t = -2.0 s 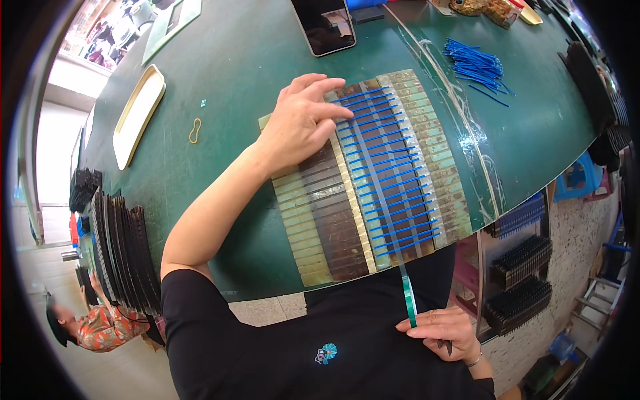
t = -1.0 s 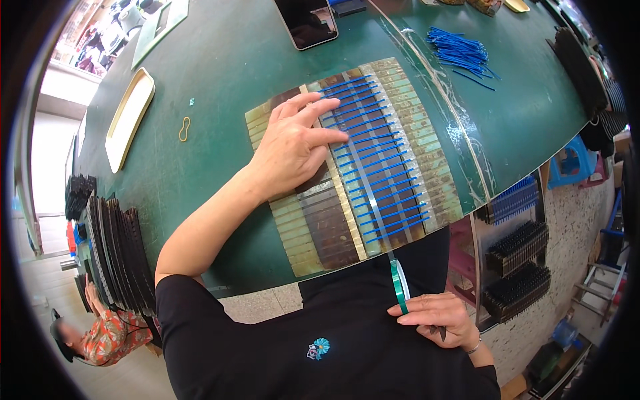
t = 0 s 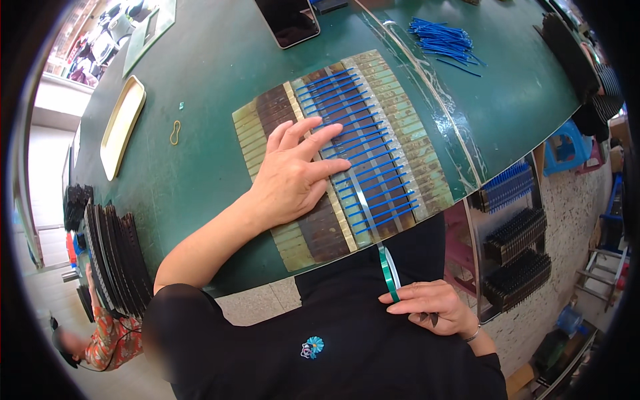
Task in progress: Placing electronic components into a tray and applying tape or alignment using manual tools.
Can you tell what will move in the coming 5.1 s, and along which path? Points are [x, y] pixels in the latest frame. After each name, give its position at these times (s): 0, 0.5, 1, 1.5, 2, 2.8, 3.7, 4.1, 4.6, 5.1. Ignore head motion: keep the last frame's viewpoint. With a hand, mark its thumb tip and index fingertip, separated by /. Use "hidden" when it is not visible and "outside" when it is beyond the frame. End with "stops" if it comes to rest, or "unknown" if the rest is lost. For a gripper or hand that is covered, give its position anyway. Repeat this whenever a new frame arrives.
green tape roll: [390, 274] [390, 272] [388, 271] [388, 269] [397, 283] [397, 286] [418, 276] [409, 244] [433, 284] [426, 274]
black thread snips: [429, 318] [428, 318] [426, 314] [426, 314] [437, 318] [402, 236] [422, 241] [423, 250] [446, 278] [466, 303]
left hand: [319, 177]/[341, 166] [326, 194]/[349, 184] [330, 214]/[354, 202] [328, 230]/[360, 215] [339, 251]/[369, 232] [387, 263]/[392, 247] [390, 257]/[406, 239] [396, 258]/[399, 246] [331, 72]/[326, 71] [319, 75]/[328, 66]
right hand: [407, 317]/[387, 310] [410, 317]/[388, 309] [406, 315]/[388, 310] [409, 315]/[388, 308] [414, 321]/[396, 315] [406, 231]/[414, 242] [411, 248]/[391, 250] [407, 257]/[397, 255] [443, 305]/[436, 292] [438, 302]/[428, 290]

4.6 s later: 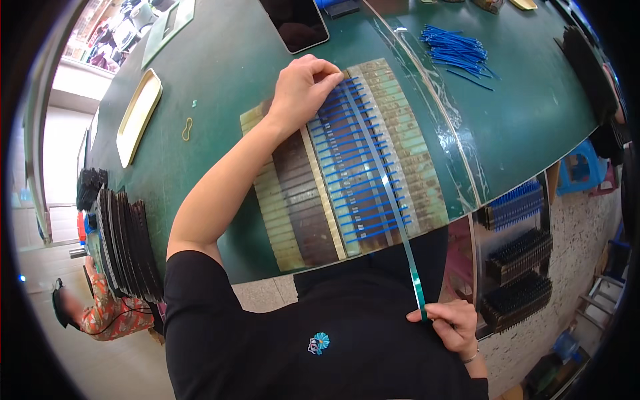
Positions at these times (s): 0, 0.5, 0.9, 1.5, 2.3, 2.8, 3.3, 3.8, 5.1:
green tape roll: [420, 298] [414, 287] [414, 286] [412, 286] [412, 285] [412, 283] [410, 282] [410, 281] [398, 278]
black thread snips: [433, 294] [450, 322] [451, 325] [449, 327] [450, 328] [450, 329] [447, 327] [447, 326] [423, 321]
left hand: [337, 79]/[332, 77] [325, 81]/[334, 72] [323, 98]/[347, 90] [327, 112]/[355, 107] [348, 118]/[350, 114] [336, 124]/[357, 120] [351, 139]/[358, 134] [356, 141]/[355, 137] [344, 144]/[350, 136]

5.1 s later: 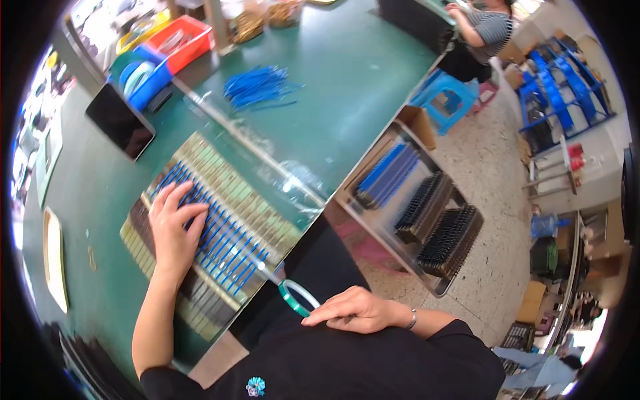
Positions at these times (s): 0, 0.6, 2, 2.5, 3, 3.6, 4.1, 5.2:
green tape roll: [298, 298] [308, 297] [310, 294] [308, 294] [308, 293] [307, 294] [304, 292] [315, 291]
black thread snips: [346, 320] [367, 313] [368, 311] [365, 313] [366, 314] [364, 313] [360, 312] [369, 298]
left hand: [202, 214]/[202, 205] [208, 209]/[210, 201] [217, 247]/[236, 229] [235, 256]/[243, 243] [249, 256]/[247, 250] [256, 263]/[252, 257] [256, 266]/[257, 255] [278, 297]/[286, 276]
right hand: [329, 325]/[307, 322] [344, 318]/[321, 321] [347, 319]/[324, 320] [342, 319]/[324, 321] [346, 321]/[322, 323] [341, 320]/[323, 321] [340, 319]/[320, 321] [354, 311]/[330, 311]

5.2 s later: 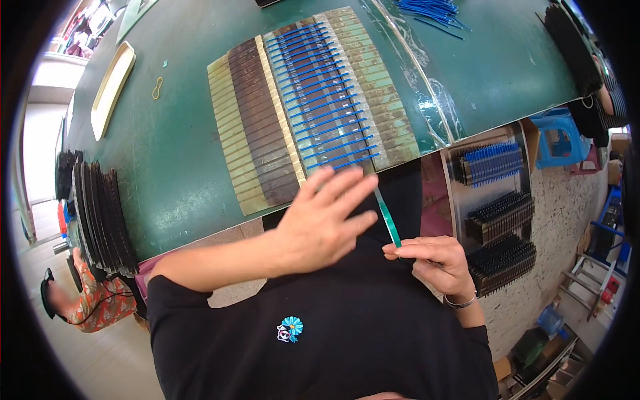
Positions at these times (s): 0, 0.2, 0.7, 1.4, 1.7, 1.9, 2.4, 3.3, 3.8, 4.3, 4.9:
green tape roll: [391, 225] [388, 232] [385, 235] [418, 208] [423, 202] [426, 196] [413, 173] stops
black thread snips: [434, 263] [431, 264] [392, 178] [443, 80] stops
brown strip with a row of blue rods: [324, 98] [324, 98] [324, 98] [324, 98] [324, 98] [324, 98] [324, 98] [324, 98] [322, 93] [329, 104] [333, 77]
left hand: [346, 211]/[370, 193] [374, 216]/[385, 197] [381, 211]/[386, 196] [420, 184]/[425, 165] [415, 179]/[421, 159] [411, 190]/[420, 168] [292, 31]/[295, 19] [298, 19]/[294, 22] [290, 24]/[297, 23] [295, 18]/[291, 22] outside
right hand: [411, 268]/[394, 254] [413, 263]/[390, 249] [392, 175]/[408, 180] [459, 136]/[447, 112] [440, 171]/[424, 148] [441, 169]/[423, 144] [368, 193]/[353, 198] [354, 192]/[347, 207] [329, 124]/[309, 112] [361, 199]/[348, 194] [341, 175]/[330, 189]

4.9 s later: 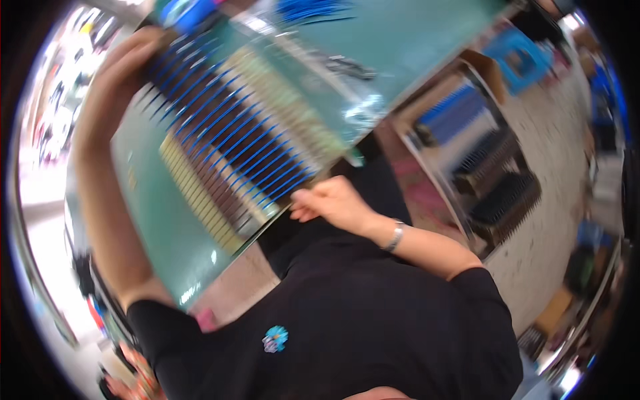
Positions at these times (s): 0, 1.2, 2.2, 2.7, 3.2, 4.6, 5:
brown strip with a row of blue rods: [230, 125] [446, 116] stops
brown strip with a tape line: hidden hidden hidden [149, 182] [260, 129] [254, 133] [254, 133]
left hand: [151, 47]/[167, 42] [172, 176]/[174, 161] [110, 298]/[109, 297] [130, 205]/[137, 201] [266, 196]/[246, 166] [270, 196]/[262, 178] [267, 193]/[262, 177]
right hand: [295, 192]/[294, 207] [336, 264]/[300, 257] [205, 296]/[197, 299] [237, 188]/[218, 157] [278, 129]/[261, 95] [328, 12]/[326, 8] [322, 10]/[317, 5]

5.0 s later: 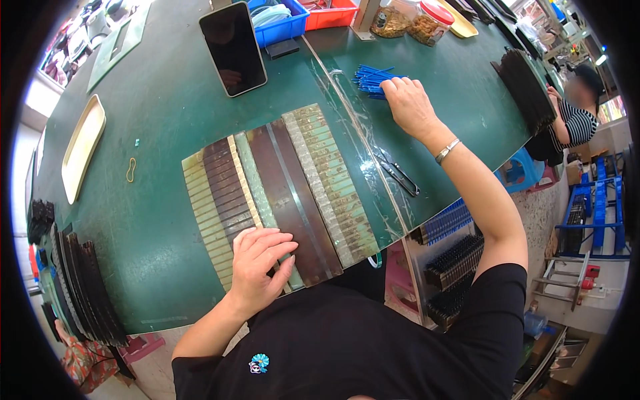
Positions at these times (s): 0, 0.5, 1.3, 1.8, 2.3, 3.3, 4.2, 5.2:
bunch of blue rods: [385, 86] [414, 102] [301, 153] [282, 122] [307, 105] [282, 138] [288, 124] [297, 121]
thin blue rod: hidden hidden [270, 172] [263, 140] [257, 131] [249, 133] stops
left hand: [289, 260]/[292, 247] [259, 250]/[264, 240] [269, 179]/[273, 181] [228, 180]/[232, 170] [244, 178]/[250, 153] [256, 164]/[256, 153] [229, 175]/[231, 162] [234, 187]/[241, 171]
right hand: [388, 96]/[387, 90] [403, 103]/[401, 100] [298, 172]/[302, 177] [283, 135]/[297, 137] [303, 121]/[313, 124] [282, 157]/[285, 159] [289, 137]/[300, 141] [294, 139]/[306, 140]

